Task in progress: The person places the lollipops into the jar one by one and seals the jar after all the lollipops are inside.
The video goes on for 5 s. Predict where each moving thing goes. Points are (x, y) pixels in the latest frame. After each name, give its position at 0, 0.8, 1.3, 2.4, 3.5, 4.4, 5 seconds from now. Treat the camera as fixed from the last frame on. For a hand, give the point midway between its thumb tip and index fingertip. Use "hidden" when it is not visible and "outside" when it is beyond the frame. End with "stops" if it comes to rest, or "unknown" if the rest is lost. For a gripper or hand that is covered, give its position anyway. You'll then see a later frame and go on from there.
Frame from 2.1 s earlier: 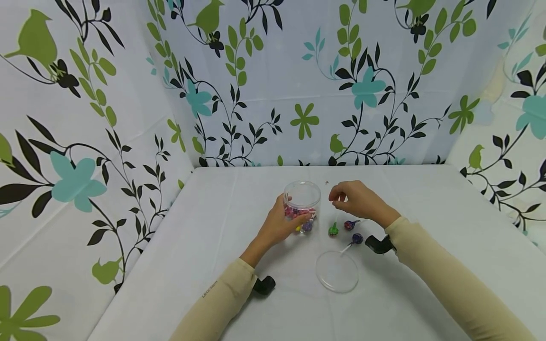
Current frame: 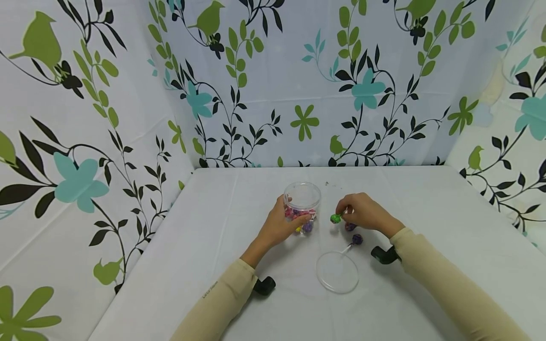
green lollipop: (335, 219) (334, 206) (333, 199) (320, 190) (298, 192) (295, 215) (295, 215)
right hand: (335, 216) (336, 206) (336, 200) (324, 191) (300, 192) (313, 191) (338, 203)

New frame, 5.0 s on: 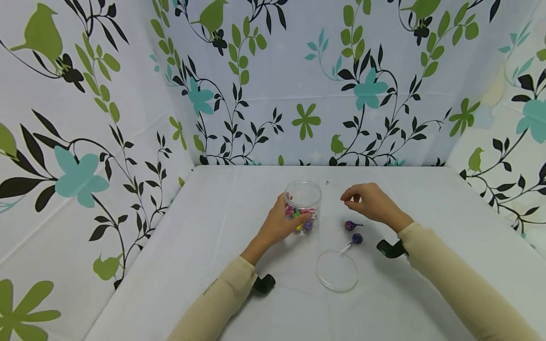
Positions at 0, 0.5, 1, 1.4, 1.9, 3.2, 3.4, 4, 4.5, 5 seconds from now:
red and purple lollipop: (350, 225) (350, 225) (350, 225) (350, 225) (350, 225) (341, 204) (338, 202) (330, 198) (323, 191) (311, 191)
right hand: (339, 203) (349, 209) (352, 212) (352, 220) (352, 224) (343, 205) (341, 203) (333, 198) (326, 192) (314, 191)

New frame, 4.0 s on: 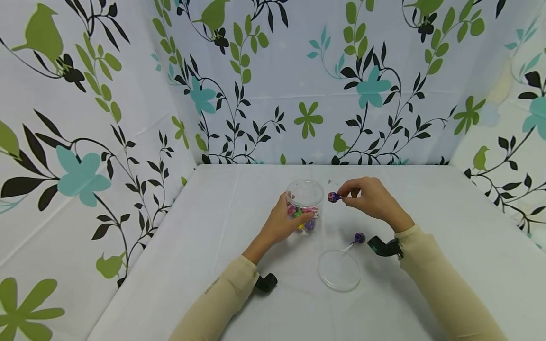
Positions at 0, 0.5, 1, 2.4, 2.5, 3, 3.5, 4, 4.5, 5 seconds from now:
red and purple lollipop: (333, 197) (325, 191) (313, 191) (297, 206) stops
right hand: (336, 197) (328, 192) (316, 191) (303, 187) (305, 187) (321, 188) (339, 204) (351, 224) (351, 237) (353, 234)

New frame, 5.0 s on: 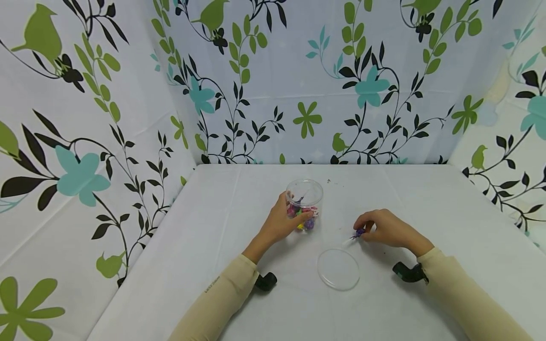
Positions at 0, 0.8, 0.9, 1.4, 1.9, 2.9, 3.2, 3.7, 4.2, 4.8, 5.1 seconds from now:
dark purple lollipop: (359, 232) (363, 218) (363, 215) (357, 203) (344, 187) (318, 182) (315, 182) (312, 185) (309, 202) stops
right hand: (352, 234) (355, 219) (355, 218) (349, 205) (337, 189) (312, 185) (308, 186) (305, 188) (315, 187) (326, 216) (327, 231)

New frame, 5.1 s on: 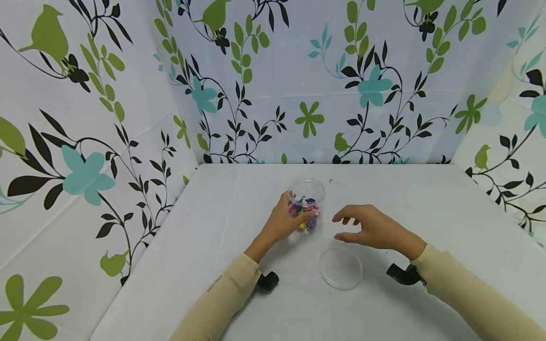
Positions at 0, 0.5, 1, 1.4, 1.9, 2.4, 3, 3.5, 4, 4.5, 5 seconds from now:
clear round jar lid: (340, 268) (340, 268) (340, 268) (341, 268) (341, 260) (344, 243) (333, 210) (318, 195) (310, 190) stops
right hand: (329, 230) (332, 257) (333, 268) (334, 267) (334, 258) (336, 242) (326, 212) (312, 197) (304, 191) stops

